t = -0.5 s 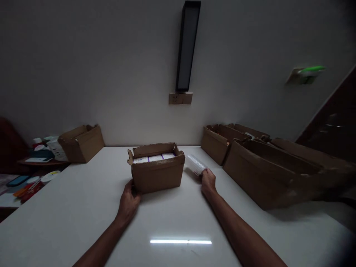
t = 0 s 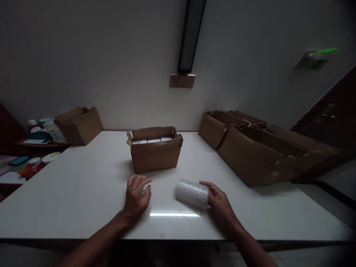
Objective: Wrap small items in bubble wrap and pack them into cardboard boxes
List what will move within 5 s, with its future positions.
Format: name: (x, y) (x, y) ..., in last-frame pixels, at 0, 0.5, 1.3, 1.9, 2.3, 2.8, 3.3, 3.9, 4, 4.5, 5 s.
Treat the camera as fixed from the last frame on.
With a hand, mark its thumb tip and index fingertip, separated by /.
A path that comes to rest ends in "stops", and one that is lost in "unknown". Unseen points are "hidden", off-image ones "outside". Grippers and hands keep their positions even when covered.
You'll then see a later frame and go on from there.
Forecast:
bubble wrap sheet: (192, 193) (179, 194) (176, 191) (177, 194) (179, 199) (179, 200) (185, 192) (188, 183) (187, 184) (187, 187) (186, 189)
left hand: (148, 186)/(152, 183) (168, 199)/(170, 178) (167, 188)/(169, 184) (168, 193)/(171, 185) (170, 195)/(171, 190) (170, 192)/(170, 185) (168, 198)/(171, 181) (169, 201)/(175, 187) (169, 201)/(175, 191) (169, 202)/(175, 195) (168, 208)/(175, 202)
right hand: (203, 190)/(199, 183) (187, 193)/(183, 187) (183, 198)/(180, 187) (181, 208)/(178, 186) (184, 197)/(176, 191) (190, 189)/(183, 193) (197, 175)/(191, 182) (199, 159)/(202, 169) (195, 162)/(197, 169) (195, 197)/(192, 190) (186, 211)/(182, 205)

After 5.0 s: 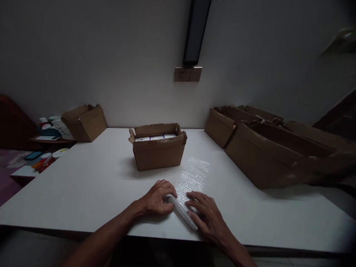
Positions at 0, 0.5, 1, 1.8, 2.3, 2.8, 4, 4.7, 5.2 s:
left hand: (170, 207)/(177, 201) (167, 206)/(176, 204) (169, 206)/(175, 205) (169, 206)/(175, 205) (169, 211)/(176, 207) (168, 208)/(175, 205) (168, 202)/(173, 200) (171, 199)/(175, 189) (173, 202)/(178, 198)
right hand: (189, 211)/(185, 204) (185, 221)/(182, 211) (185, 222)/(182, 217) (184, 214)/(180, 207) (184, 216)/(180, 210) (182, 219)/(179, 212) (181, 220)/(180, 207) (189, 217)/(181, 209) (194, 217)/(192, 205)

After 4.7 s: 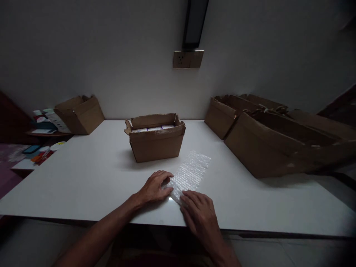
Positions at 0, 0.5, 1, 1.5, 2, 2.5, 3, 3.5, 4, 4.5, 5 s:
bubble wrap sheet: (187, 178) (188, 181) (188, 179) (187, 184) (183, 188) (183, 188) (182, 190) (183, 195) (182, 196) (186, 193) (186, 197)
left hand: (169, 189)/(173, 179) (171, 191)/(176, 188) (173, 192)/(180, 179) (173, 193)/(181, 188) (171, 200)/(179, 192) (173, 202)/(180, 191) (173, 191)/(177, 184) (173, 196)/(177, 187) (174, 196)/(178, 184) (174, 189)/(176, 179) (176, 205)/(177, 203)
right hand: (187, 205)/(179, 198) (191, 205)/(190, 194) (193, 201)/(187, 195) (193, 206)/(191, 193) (193, 204)/(189, 198) (194, 204)/(190, 195) (192, 202)/(188, 190) (194, 200)/(192, 189) (199, 206)/(197, 195) (196, 201)/(190, 191) (191, 204)/(193, 183)

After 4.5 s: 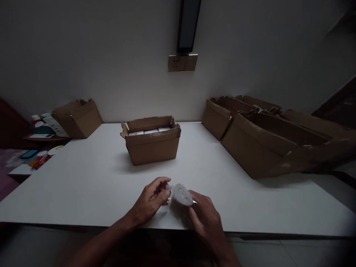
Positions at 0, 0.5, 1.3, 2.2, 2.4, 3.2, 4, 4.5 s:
bubble wrap sheet: (181, 195) (181, 199) hidden hidden (192, 187) (169, 195) (164, 193) (166, 187)
left hand: (170, 191)/(172, 181) (172, 208)/(173, 205) (137, 140)/(141, 132) (133, 154)/(136, 148) (132, 159)/(138, 155) (166, 189)/(167, 182) (157, 188)/(155, 191) (139, 185)/(138, 187)
right hand: (191, 203)/(185, 193) (187, 206)/(188, 185) unknown

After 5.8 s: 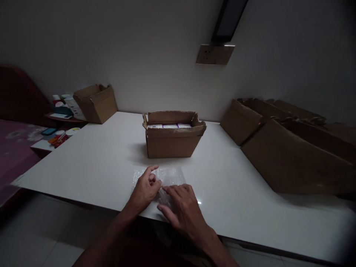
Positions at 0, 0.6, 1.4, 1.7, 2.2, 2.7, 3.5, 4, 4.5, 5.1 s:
bubble wrap sheet: (164, 182) (159, 180) (157, 181) (165, 183) (174, 186) (180, 186) (181, 195) (183, 194) (178, 125) (174, 126)
left hand: (162, 180)/(159, 167) (144, 174)/(148, 165) (137, 181)/(136, 173) (137, 179)/(134, 170) (153, 184)/(152, 171) (162, 179)/(155, 169) (167, 195)/(165, 185) (170, 191)/(175, 193) (159, 121)/(161, 127) (161, 128)/(161, 129)
right hand: (163, 202)/(163, 193) (176, 187)/(169, 181) (177, 178)/(177, 169) (188, 181)/(189, 171) (198, 186)/(200, 175) (200, 188)/(200, 176) (204, 188)/(203, 177) (209, 191)/(200, 180) (210, 126)/(200, 120) (191, 123)/(187, 127)

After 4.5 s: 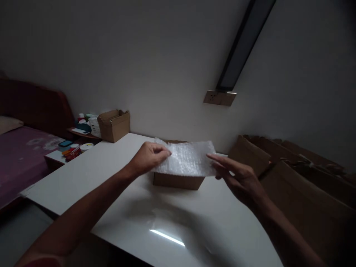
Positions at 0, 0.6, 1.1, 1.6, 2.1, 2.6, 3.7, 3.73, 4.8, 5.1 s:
cardboard box with white and purple packs: (178, 178) (178, 178) (178, 178) (178, 178) (230, 198) (225, 189) (232, 159) stops
bubble wrap sheet: (186, 158) (181, 156) (182, 155) (178, 154) (227, 188) (234, 174) (244, 153) (244, 153) hidden hidden
left hand: (169, 153)/(170, 158) (169, 157)/(168, 158) (172, 153)/(170, 157) (152, 166)/(149, 155) (196, 196)/(195, 177) (200, 178)/(201, 164) (223, 179)/(224, 171) (224, 181)/(225, 174) (120, 121)/(119, 114) (125, 122)/(122, 120)
right hand: (216, 164)/(207, 155) (198, 156)/(193, 159) (194, 152)/(200, 158) (207, 172)/(205, 163) (254, 218)/(256, 218) (251, 215)/(258, 201) (237, 189)/(234, 187) (238, 189)/(234, 187) (146, 178)/(147, 168) (148, 176)/(148, 168)

